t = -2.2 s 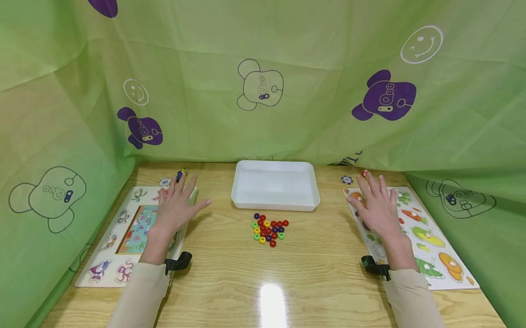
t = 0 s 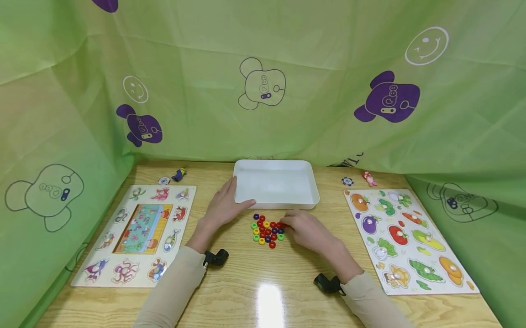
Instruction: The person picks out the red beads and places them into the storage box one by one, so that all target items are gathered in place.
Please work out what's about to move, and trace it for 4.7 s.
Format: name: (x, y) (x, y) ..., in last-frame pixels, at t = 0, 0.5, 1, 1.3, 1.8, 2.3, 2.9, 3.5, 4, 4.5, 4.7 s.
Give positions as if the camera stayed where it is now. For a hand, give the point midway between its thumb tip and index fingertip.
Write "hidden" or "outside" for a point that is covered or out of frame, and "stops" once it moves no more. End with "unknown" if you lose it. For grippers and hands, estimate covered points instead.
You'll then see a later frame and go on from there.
red bead: (284, 225) (284, 208) (283, 185) (285, 186) (283, 188) stops
red bead: (279, 225) (279, 225) (279, 225) (279, 225) (279, 225) (278, 226) (282, 219) (290, 188) stops
right hand: (287, 227) (286, 211) (285, 186) (287, 188) (283, 201) (280, 227) (280, 224) (291, 190) (294, 190) (282, 198) (277, 208)

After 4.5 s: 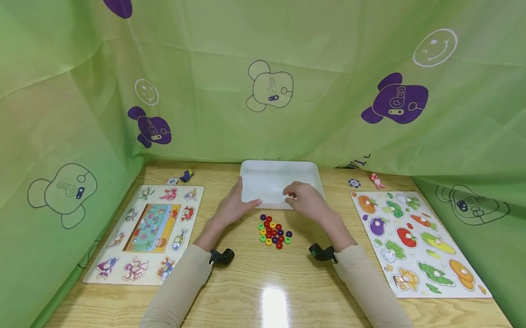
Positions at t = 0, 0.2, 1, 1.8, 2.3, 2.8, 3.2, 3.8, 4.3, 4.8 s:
red bead: (279, 227) (279, 227) (279, 225) (290, 193) stops
red bead: (269, 219) (269, 219) (269, 219) (269, 219) (269, 219) (269, 219) (269, 219) (269, 218) (276, 204) (297, 192)
right hand: (289, 198) (284, 209) (280, 228) (291, 197) (291, 194) (283, 195) (272, 213) (270, 220) (278, 207) (299, 195)

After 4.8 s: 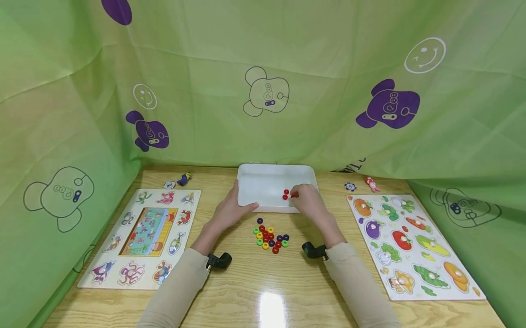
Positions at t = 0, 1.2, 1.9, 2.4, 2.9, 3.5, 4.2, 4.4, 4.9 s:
red bead: (278, 244) (278, 244) (278, 244) (277, 244) (279, 224) (279, 189) (278, 192) stops
right hand: (295, 198) (292, 198) (280, 246) (278, 249) (279, 229) (282, 191) (279, 192) (279, 193) (276, 220)

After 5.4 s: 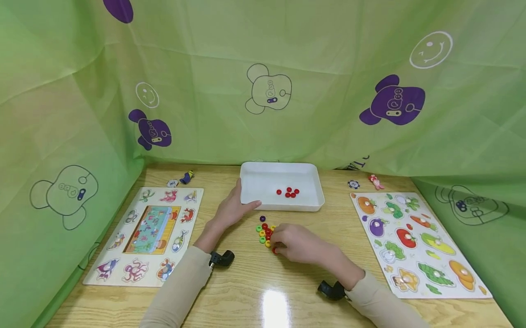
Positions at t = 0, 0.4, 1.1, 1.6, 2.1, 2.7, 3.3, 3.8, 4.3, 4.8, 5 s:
red bead: (275, 250) (274, 250) (286, 201) (303, 190) (299, 191) stops
red bead: (273, 234) (273, 234) (273, 234) (273, 234) (273, 234) (273, 234) (274, 233) (273, 230) (282, 192) stops
right hand: (277, 251) (275, 256) (286, 205) (307, 193) (301, 195) (287, 204) (276, 235) (275, 235) (282, 197) stops

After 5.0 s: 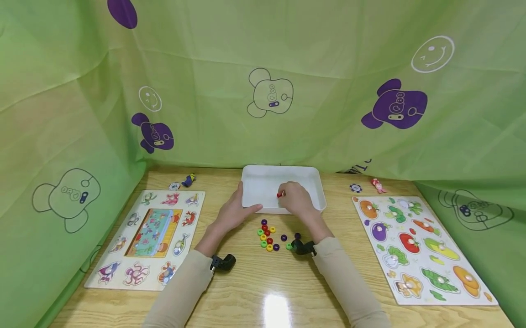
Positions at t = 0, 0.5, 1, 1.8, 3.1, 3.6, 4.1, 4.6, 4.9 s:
red bead: (265, 228) (265, 228) (264, 227) (265, 228) (284, 197) stops
right hand: (284, 198) (274, 214) (266, 229) (268, 231) (287, 204) (288, 199) (278, 213) (266, 240) (266, 237)

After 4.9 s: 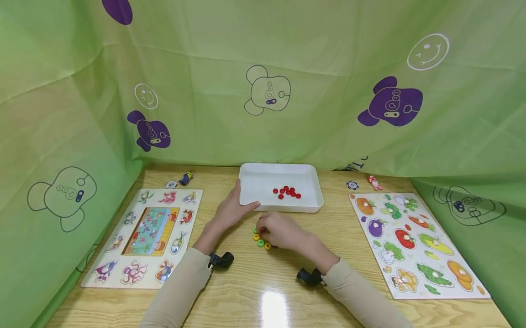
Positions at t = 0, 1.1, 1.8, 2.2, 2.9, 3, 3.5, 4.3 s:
red bead: (263, 231) (287, 192) (286, 194) stops
red bead: (268, 239) (268, 239) (268, 239) (268, 239) (271, 237) (271, 234) (288, 203) (294, 192)
right hand: (264, 235) (289, 197) (286, 198) (274, 232) (273, 241) (272, 239) (287, 206) (295, 197)

